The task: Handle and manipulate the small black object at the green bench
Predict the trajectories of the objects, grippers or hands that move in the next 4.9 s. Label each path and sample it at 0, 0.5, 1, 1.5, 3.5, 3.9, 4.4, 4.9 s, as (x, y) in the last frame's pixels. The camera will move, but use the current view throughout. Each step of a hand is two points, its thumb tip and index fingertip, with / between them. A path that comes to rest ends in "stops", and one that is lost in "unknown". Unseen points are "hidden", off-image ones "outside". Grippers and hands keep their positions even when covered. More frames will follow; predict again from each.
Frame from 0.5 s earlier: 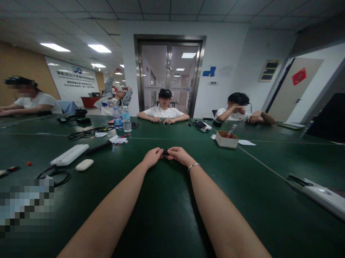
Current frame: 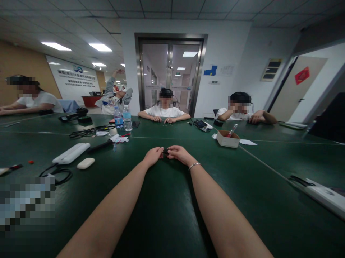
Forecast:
left hand: (163, 148)/(163, 155) (162, 145)/(161, 156) (164, 149)/(164, 151) (162, 147)/(163, 147) unknown

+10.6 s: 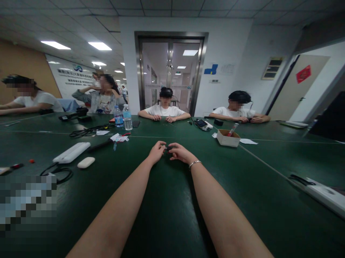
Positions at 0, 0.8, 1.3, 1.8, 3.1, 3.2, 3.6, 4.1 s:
left hand: (165, 146)/(166, 144) (166, 146)/(167, 147) (167, 147)/(166, 148) (168, 145)/(166, 152) (167, 145)/(166, 151) (167, 145)/(166, 146) stops

